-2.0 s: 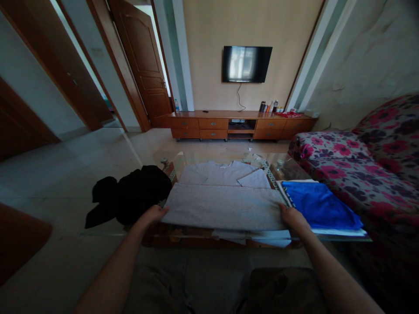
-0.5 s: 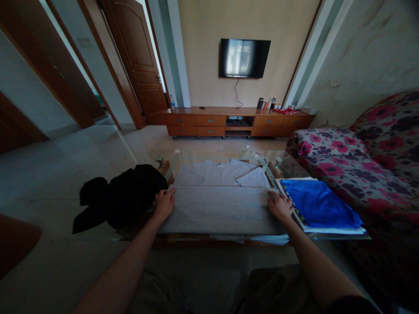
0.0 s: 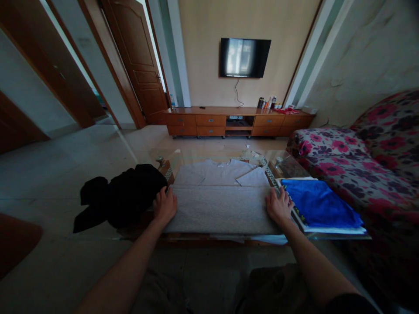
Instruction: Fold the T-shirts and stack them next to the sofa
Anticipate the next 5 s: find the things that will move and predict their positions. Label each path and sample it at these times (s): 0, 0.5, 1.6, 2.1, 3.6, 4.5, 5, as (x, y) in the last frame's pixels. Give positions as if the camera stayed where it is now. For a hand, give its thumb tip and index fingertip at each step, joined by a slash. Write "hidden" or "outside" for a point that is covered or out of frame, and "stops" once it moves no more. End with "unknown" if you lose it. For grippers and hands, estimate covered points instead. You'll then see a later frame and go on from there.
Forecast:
grey T-shirt: (221, 198) (223, 199) (221, 199) (222, 203) (219, 200) (223, 205) (224, 215)
left hand: (175, 195)/(173, 188) (222, 223)/(224, 208) (182, 197)/(177, 187) (183, 203)/(176, 191) (186, 168)/(186, 160) (172, 184)/(174, 181) (195, 215)/(198, 201)
right hand: (269, 196)/(273, 189) (222, 219)/(223, 204) (260, 198)/(265, 189) (265, 205)/(269, 193) (256, 170)/(255, 163) (274, 187)/(273, 185) (251, 217)/(247, 201)

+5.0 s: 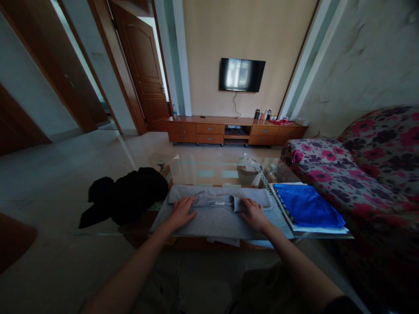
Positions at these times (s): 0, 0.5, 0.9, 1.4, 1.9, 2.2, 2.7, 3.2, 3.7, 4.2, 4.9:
left hand: (195, 211)/(197, 199) (193, 214)/(198, 212) (194, 216)/(198, 215) (193, 215)/(196, 214) (192, 215)/(195, 213) (192, 216)/(195, 215) (192, 220)/(194, 220) (199, 210)/(200, 193) (214, 196)/(215, 187) (215, 198)/(213, 188) (191, 194)/(181, 185)
right hand: (244, 214)/(241, 200) (246, 216)/(240, 211) (247, 222)/(239, 218) (245, 218)/(239, 213) (249, 217)/(243, 213) (249, 219)/(241, 215) (245, 214)/(246, 219) (244, 206)/(249, 191) (222, 190)/(226, 182) (220, 197)/(225, 189) (252, 197)/(260, 190)

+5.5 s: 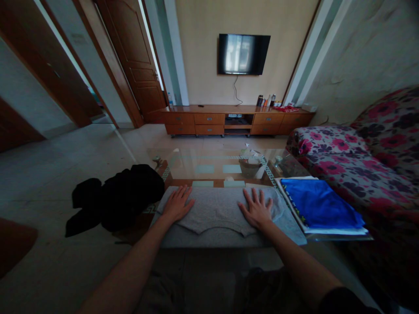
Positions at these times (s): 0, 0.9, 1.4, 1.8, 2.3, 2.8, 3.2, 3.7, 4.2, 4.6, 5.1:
grey T-shirt: (221, 215) (222, 216) (221, 217) (221, 216) (220, 216) (222, 216) (245, 213) (241, 211) (226, 210) stops
left hand: (192, 201)/(191, 189) (213, 217)/(215, 202) (186, 200)/(181, 190) (178, 197)/(172, 188) (167, 205)/(158, 202) (168, 207)/(166, 202) (221, 216)/(223, 208) (248, 231)/(248, 224) (208, 196)/(211, 193) (233, 223)/(235, 213) (247, 231)/(256, 230)
right hand: (240, 204)/(246, 191) (231, 215)/(233, 201) (259, 198)/(267, 190) (260, 199)/(268, 191) (261, 198)/(268, 191) (256, 196)/(262, 188) (219, 202)/(214, 207) (230, 196)/(225, 194) (238, 197)/(236, 190) (249, 199)/(247, 204) (253, 192)/(252, 190)

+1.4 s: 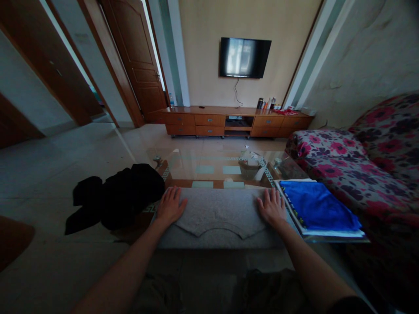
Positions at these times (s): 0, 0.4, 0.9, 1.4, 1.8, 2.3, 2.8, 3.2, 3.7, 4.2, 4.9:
grey T-shirt: (221, 216) (221, 215) (220, 216) (222, 216) (245, 212) (241, 210) (227, 210) (226, 215) (228, 212) (233, 213) (234, 214)
left hand: (186, 200)/(181, 189) (178, 196)/(173, 187) (168, 204)/(158, 201) (169, 206)/(167, 201) (222, 215)/(223, 208) (248, 230)/(248, 224) (208, 195)/(212, 192) (233, 222)/(235, 212) (247, 230)/(256, 229) (252, 242)/(263, 255) (259, 248)/(264, 254)
right hand: (258, 198)/(267, 191) (260, 199)/(268, 191) (261, 199)/(268, 192) (255, 197)/(261, 188) (219, 201)/(214, 206) (231, 196)/(225, 194) (238, 197)/(236, 190) (249, 199)/(247, 204) (253, 193)/(252, 190) (259, 199)/(260, 196) (262, 203)/(263, 201)

